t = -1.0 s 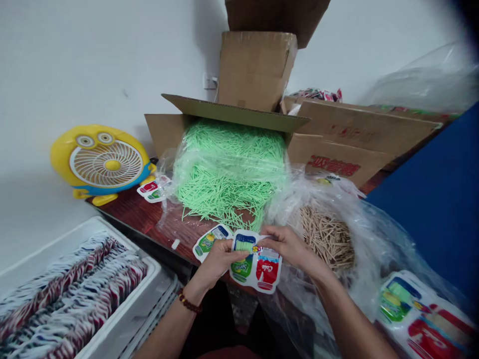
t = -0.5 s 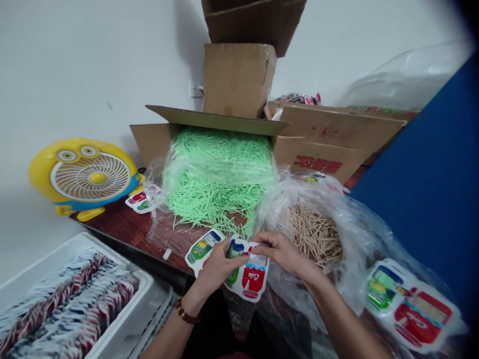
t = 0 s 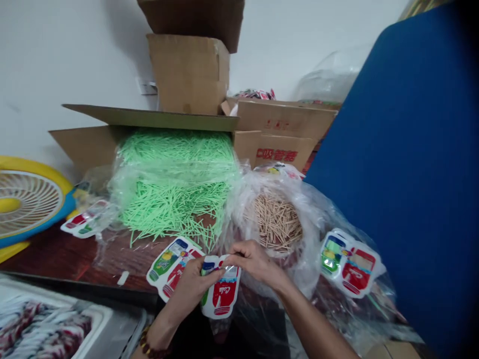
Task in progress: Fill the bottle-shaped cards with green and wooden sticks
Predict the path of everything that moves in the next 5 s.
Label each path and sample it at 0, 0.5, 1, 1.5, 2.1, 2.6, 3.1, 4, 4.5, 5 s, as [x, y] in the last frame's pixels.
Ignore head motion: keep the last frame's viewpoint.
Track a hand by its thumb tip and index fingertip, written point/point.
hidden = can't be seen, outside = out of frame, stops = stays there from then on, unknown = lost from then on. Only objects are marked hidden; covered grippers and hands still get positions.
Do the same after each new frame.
bottle-shaped cola and lemon card pouch: [219, 286] [237, 294] [233, 294] [230, 292] [228, 292] [227, 294] [226, 294] [235, 299] [242, 313] [242, 313]
bunch of wooden sticks: hidden hidden hidden hidden hidden hidden [277, 243] [289, 248] [264, 255] [260, 256]
left hand: [225, 271]/[225, 274] [243, 280]/[240, 287] [236, 278]/[233, 284] [235, 275]/[233, 280] [233, 276]/[229, 281] [230, 276]/[229, 280] [230, 277]/[228, 280] [240, 283]/[239, 286] [247, 294]/[247, 290] [247, 296]/[249, 290]
right hand: [226, 260]/[232, 267] [284, 225]/[281, 230] [291, 224]/[284, 224] [289, 224]/[282, 222] [278, 226]/[279, 230] [274, 244]/[271, 246] [278, 245]/[276, 243] [289, 244]/[284, 243] [265, 249]/[261, 245] [258, 249]/[255, 246]

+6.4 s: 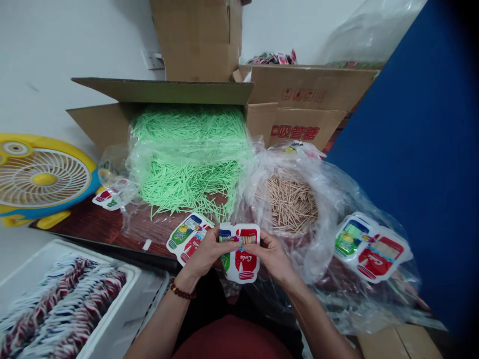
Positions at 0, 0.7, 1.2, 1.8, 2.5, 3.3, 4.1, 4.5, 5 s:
bottle-shaped cola and lemon card pouch: [239, 252] [232, 247] [231, 252] [232, 250] [238, 248] [240, 253] [254, 249] [364, 241] [365, 247]
bunch of wooden sticks: [249, 238] [242, 235] [239, 240] [241, 241] [247, 236] [252, 242] [271, 242] [392, 242] [388, 247]
left hand: [242, 243]/[238, 238] [233, 238]/[231, 232] [238, 244]/[236, 235] [240, 244]/[238, 242] [242, 240]/[241, 236] [244, 244]/[240, 242] [264, 248]/[254, 246] [270, 254]/[268, 241] [244, 247]/[243, 236]
right hand: [245, 248]/[243, 235] [243, 250]/[240, 241] [243, 253]/[242, 247] [241, 249]/[238, 238] [247, 248]/[244, 239] [251, 258]/[247, 246] [268, 253]/[267, 243] [402, 243]/[396, 237] [394, 243]/[392, 248]

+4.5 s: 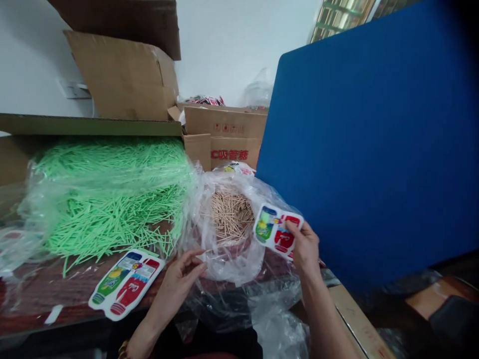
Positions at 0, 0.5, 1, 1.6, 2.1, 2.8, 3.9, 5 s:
bottle-shaped cola and lemon card pouch: [278, 230] [286, 235] stops
bottle-shaped cola and lemon card pouch: [127, 283] [127, 283] [127, 283] [127, 283] [127, 283] [111, 277] [103, 278] [125, 314]
bunch of green sticks: hidden hidden hidden hidden hidden hidden [152, 231] [137, 259]
left hand: [206, 263]/[206, 253] [184, 266]/[185, 257] [113, 275]/[113, 268] [124, 268]/[121, 259] [120, 264]/[118, 263] [109, 261]/[111, 264] [97, 265]/[102, 266] [129, 281]/[122, 294]
right hand: [288, 224]/[288, 222] [294, 226]/[297, 231] [256, 229]/[260, 218] [178, 223]/[174, 225] [169, 229]/[170, 230] unknown

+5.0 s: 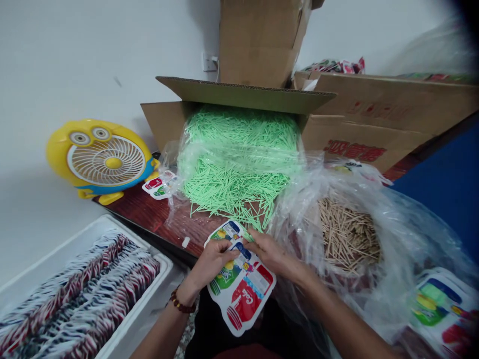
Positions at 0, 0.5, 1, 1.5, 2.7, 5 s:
bottle-shaped cola and lemon card pouch: [241, 285] [240, 293] [239, 295] [250, 295] [264, 277] [313, 298]
bunch of green sticks: [248, 235] [257, 209] [258, 205] [274, 226] [258, 251] hidden
left hand: [240, 252]/[233, 260] [236, 256]/[229, 270] [232, 254]/[223, 269] [247, 255]/[239, 269] [258, 243]/[258, 247] [321, 287]/[308, 277]
right hand: [245, 243]/[249, 247] [257, 217]/[252, 216] [258, 206]/[253, 206] [274, 215]/[268, 220] [270, 251]/[259, 227] [323, 277]/[324, 283]

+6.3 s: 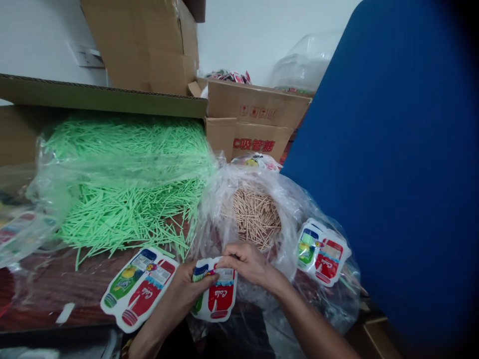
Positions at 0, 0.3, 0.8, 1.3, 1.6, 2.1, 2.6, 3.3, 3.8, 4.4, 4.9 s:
bottle-shaped cola and lemon card pouch: [214, 289] [215, 283] [213, 286] [212, 291] [216, 296] [221, 299] [222, 297] [222, 297] [223, 298] [243, 307] [241, 314]
bunch of green sticks: hidden [201, 272] [199, 275] [196, 280] [200, 284] [205, 285] [206, 284] [205, 286] [206, 285] [226, 281] [224, 283]
bunch of wooden sticks: hidden hidden hidden hidden hidden hidden hidden [269, 232] [264, 236] [275, 239] [260, 250]
left hand: [219, 275]/[218, 277] [218, 270]/[219, 277] [216, 272]/[216, 275] [217, 278]/[216, 283] [221, 281]/[218, 285] [227, 285]/[223, 291] [227, 284]/[224, 286] [226, 283]/[222, 288] [228, 284]/[223, 288] [244, 289]/[243, 289] [246, 293]/[246, 284]
right hand: [218, 263]/[226, 271] [238, 213]/[236, 221] [237, 199]/[236, 199] [256, 202]/[253, 207] [264, 211]/[261, 216] [266, 225]/[264, 225] [264, 230]/[262, 231] [266, 232]/[266, 229] [263, 231]/[257, 234] [278, 227]/[272, 230] [259, 240]/[254, 244]

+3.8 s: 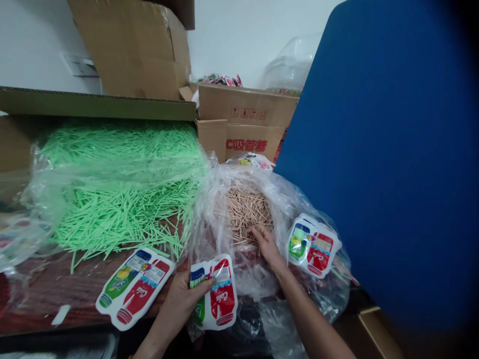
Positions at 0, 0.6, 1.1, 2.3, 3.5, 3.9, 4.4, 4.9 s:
bottle-shaped cola and lemon card pouch: [213, 292] [232, 299] [230, 305] [226, 279] [215, 259] [219, 258] [221, 260] [251, 253]
bunch of green sticks: [198, 280] [216, 275] [214, 276] [211, 259] [200, 248] [203, 248] [206, 249] [235, 252]
bunch of wooden sticks: [256, 232] [263, 233] [248, 243] [243, 241] [226, 245] [230, 246] [232, 246] [264, 244]
left hand: [219, 278]/[215, 282] [234, 281]/[233, 283] [235, 285]/[236, 276] [231, 265]/[231, 262] [220, 253]/[216, 247] [225, 253]/[224, 249] [228, 255]/[226, 252] [250, 255]/[249, 246]
right hand: [255, 227]/[250, 231] [266, 222]/[261, 224] [246, 234]/[242, 238] [236, 239]/[231, 240] [224, 255]/[223, 245] [229, 256]/[228, 245] [234, 259]/[233, 253] [265, 249]/[263, 245]

